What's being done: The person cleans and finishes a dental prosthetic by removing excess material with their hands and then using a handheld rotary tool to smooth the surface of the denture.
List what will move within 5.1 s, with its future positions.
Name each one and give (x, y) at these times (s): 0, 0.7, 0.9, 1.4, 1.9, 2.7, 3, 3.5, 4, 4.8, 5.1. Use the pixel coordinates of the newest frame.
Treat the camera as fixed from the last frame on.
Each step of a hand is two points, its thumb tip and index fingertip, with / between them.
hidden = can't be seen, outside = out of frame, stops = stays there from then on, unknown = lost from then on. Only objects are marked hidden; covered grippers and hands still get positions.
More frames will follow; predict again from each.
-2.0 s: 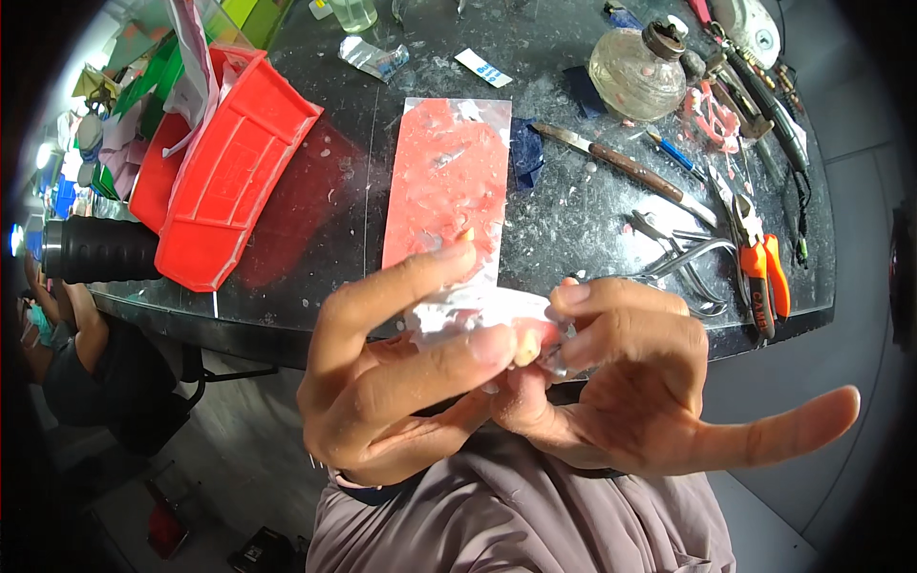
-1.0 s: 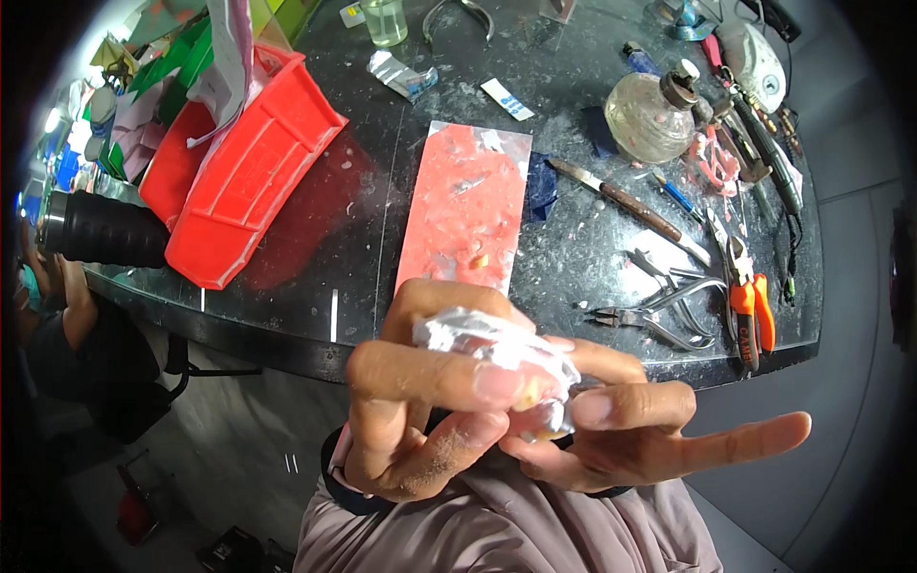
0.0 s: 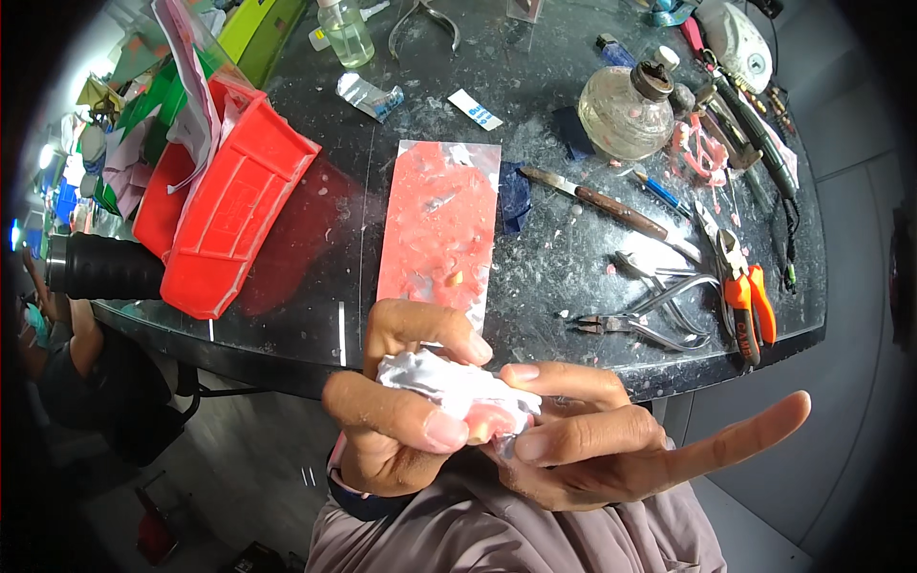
white plaster dental cast with pink denture: (466, 398) (480, 433) (479, 427) (479, 411) (484, 405) (500, 405) (502, 409) (500, 398) (504, 418) (512, 404) (482, 406)
left hand: (501, 438)/(436, 420) (512, 457)/(472, 443) (513, 449)/(487, 445) (507, 448)/(478, 423) (503, 443)/(475, 412) (509, 430)/(486, 405) (514, 441)/(496, 416) (491, 429)/(488, 399) (508, 442)/(485, 408) (533, 432)/(503, 404) (503, 448)/(454, 349)
right hand: (478, 445)/(543, 417) (530, 444)/(572, 398) (514, 432)/(556, 394) (475, 449)/(537, 400) (482, 440)/(526, 402) (486, 435)/(537, 400) (492, 446)/(539, 406) (477, 437)/(529, 395) (492, 450)/(555, 418) (491, 431)/(550, 371) (512, 450)/(583, 360)

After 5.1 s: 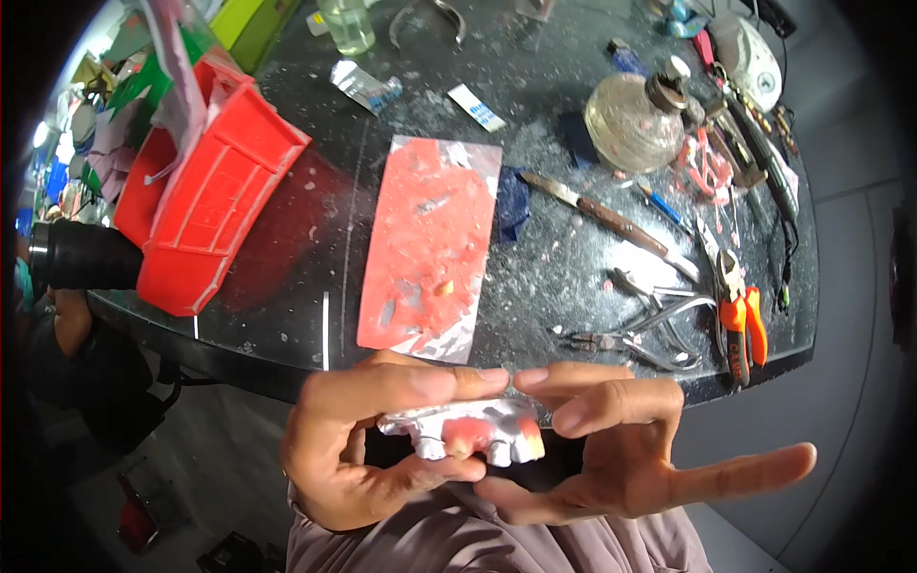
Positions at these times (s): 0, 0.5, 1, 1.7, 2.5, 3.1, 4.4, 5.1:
white plaster dental cast with pink denture: (466, 430) (458, 433) (473, 446) (484, 441) (494, 435) (489, 432) (492, 435) (452, 470)
left hand: (486, 470)/(439, 372) (464, 494)/(416, 329) (511, 493)/(456, 379) (501, 487)/(468, 370) (527, 487)/(487, 370) (484, 459)/(481, 360) (483, 485)/(483, 363) (498, 520)/(498, 396)
right hand: (495, 472)/(573, 389) (485, 479)/(661, 440) (493, 479)/(518, 477) (474, 475)/(536, 475) (481, 471)/(532, 472) (485, 488)/(537, 486) (495, 512)/(694, 483) (481, 490)/(509, 502)

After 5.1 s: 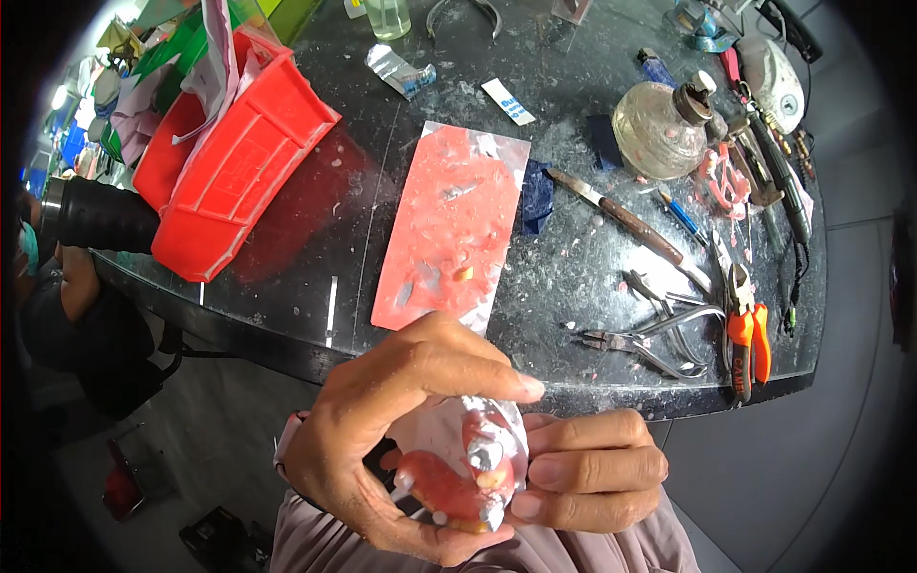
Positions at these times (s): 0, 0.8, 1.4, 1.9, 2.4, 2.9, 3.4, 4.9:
white plaster dental cast with pink denture: (458, 458) (457, 439) (472, 437) (433, 420) (359, 355) (393, 393) (399, 398) (409, 375)
left hand: (498, 514)/(518, 383) (521, 492)/(479, 469) (536, 504)/(512, 384) (508, 481)/(439, 343) (439, 407)/(321, 286) (478, 436)/(361, 349) (481, 442)/(366, 344) (434, 443)/(349, 294)
right hand: (484, 482)/(513, 495) (490, 466)/(511, 486) (525, 461)/(563, 435) (557, 410)/(604, 392) (557, 343)/(556, 298) (494, 300)/(474, 271) (514, 327)/(507, 326) (555, 400)/(565, 361)

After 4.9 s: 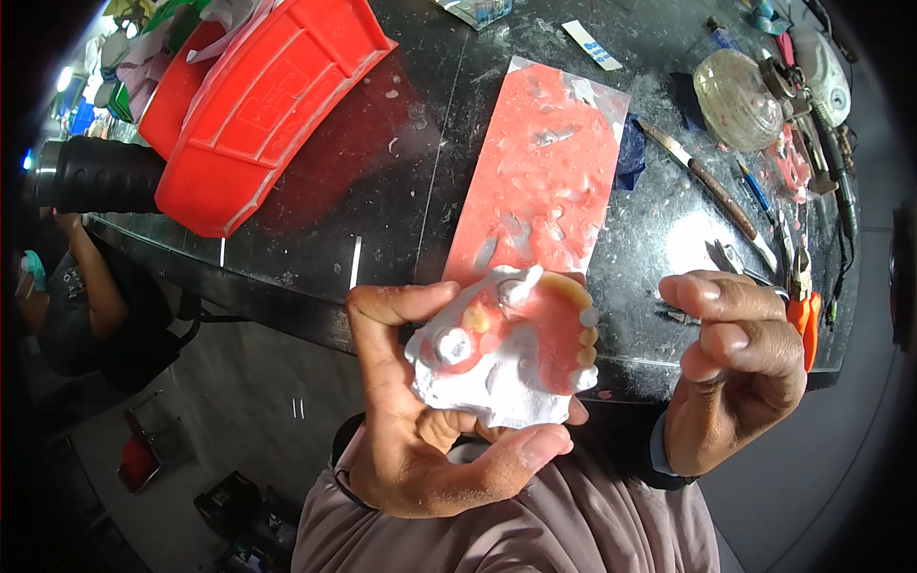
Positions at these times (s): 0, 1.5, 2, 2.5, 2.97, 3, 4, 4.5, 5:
white plaster dental cast with pink denture: (504, 348) (590, 430) (579, 420) (581, 423) (580, 428) (577, 428) (563, 426) (565, 427) (556, 419)
small yellowish artificial tooth: hidden (622, 453) (613, 447) (606, 441) hidden hidden hidden (578, 451) (568, 435)
left hand: (539, 435)/(417, 244) (536, 462)/(548, 402) (529, 459)/(545, 388) (533, 463)/(547, 384) (548, 473)/(543, 402) (547, 473)/(544, 403) (530, 473)/(549, 388) (540, 465)/(533, 384) (524, 433)/(526, 367)

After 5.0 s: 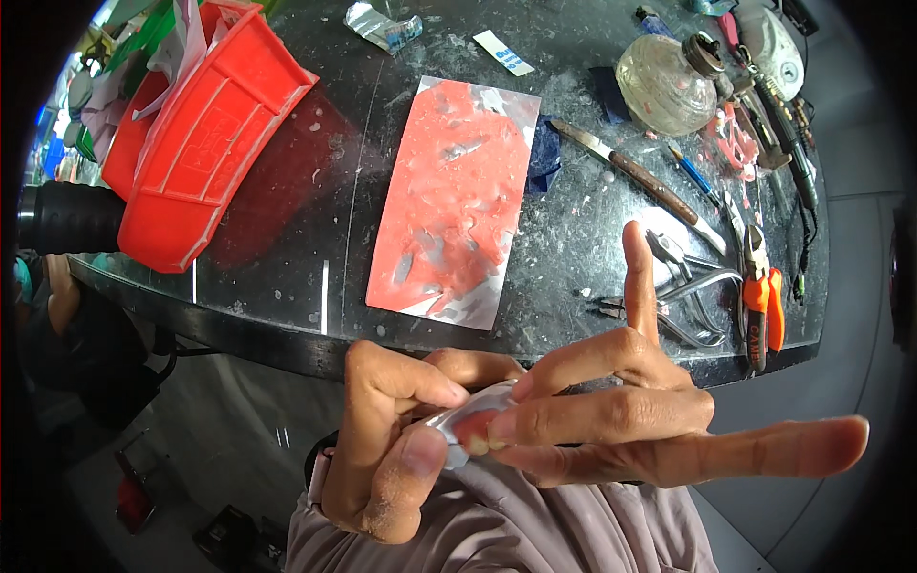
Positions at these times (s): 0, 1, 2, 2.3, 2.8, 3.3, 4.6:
white plaster dental cast with pink denture: (473, 424) (479, 435) (440, 447) (453, 434) (453, 435) (435, 492) (405, 539)
small yellowish artificial tooth: (494, 440) (501, 455) (469, 464) (502, 426) (506, 431) (475, 517) outside
left hand: (432, 438)/(439, 375) (441, 461)/(441, 397) (417, 472)/(415, 369) (483, 463)/(424, 340) (476, 452)/(417, 337) (458, 533)/(425, 426) outside/(457, 532)
right hand: (487, 447)/(508, 417) (489, 440)/(531, 436) (484, 478)/(530, 415) (491, 491)/(530, 402) (487, 497)/(533, 412) (455, 538)/(810, 377) (433, 551)/(713, 476)

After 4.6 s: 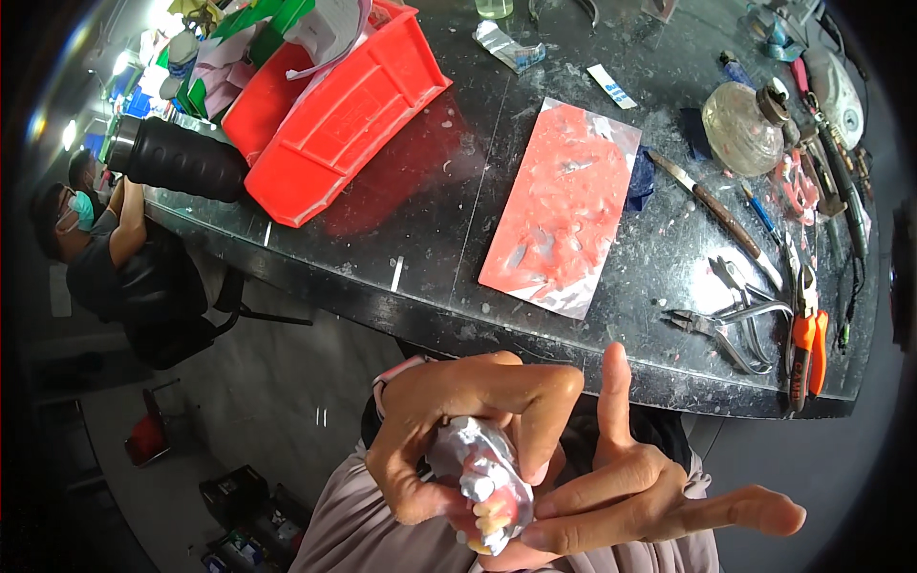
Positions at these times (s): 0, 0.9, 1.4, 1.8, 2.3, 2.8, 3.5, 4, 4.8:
white plaster dental cast with pink denture: (481, 483) (562, 449) (552, 444) (546, 444) (550, 440) (536, 435) (546, 438) (542, 424) (549, 393)
small yellowish artificial tooth: (490, 524) (585, 475) (576, 466) (571, 463) (578, 456) (566, 445) (563, 456) (568, 439) (575, 379)
left hand: (445, 525)/(532, 479) (608, 459)/(569, 424) (568, 465)/(527, 420) (546, 461)/(508, 410) (539, 456)/(508, 403) (541, 443)/(515, 387) (561, 492)/(538, 407) (578, 486)/(547, 375) (578, 405)/(533, 314)
right hand: (487, 513)/(748, 458) (578, 465)/(621, 449) (571, 478)/(597, 449) (564, 476)/(603, 435) (562, 456)/(612, 424) (554, 410)/(597, 399) (565, 444)/(605, 432) (563, 437)/(616, 418) (587, 427)/(608, 367)

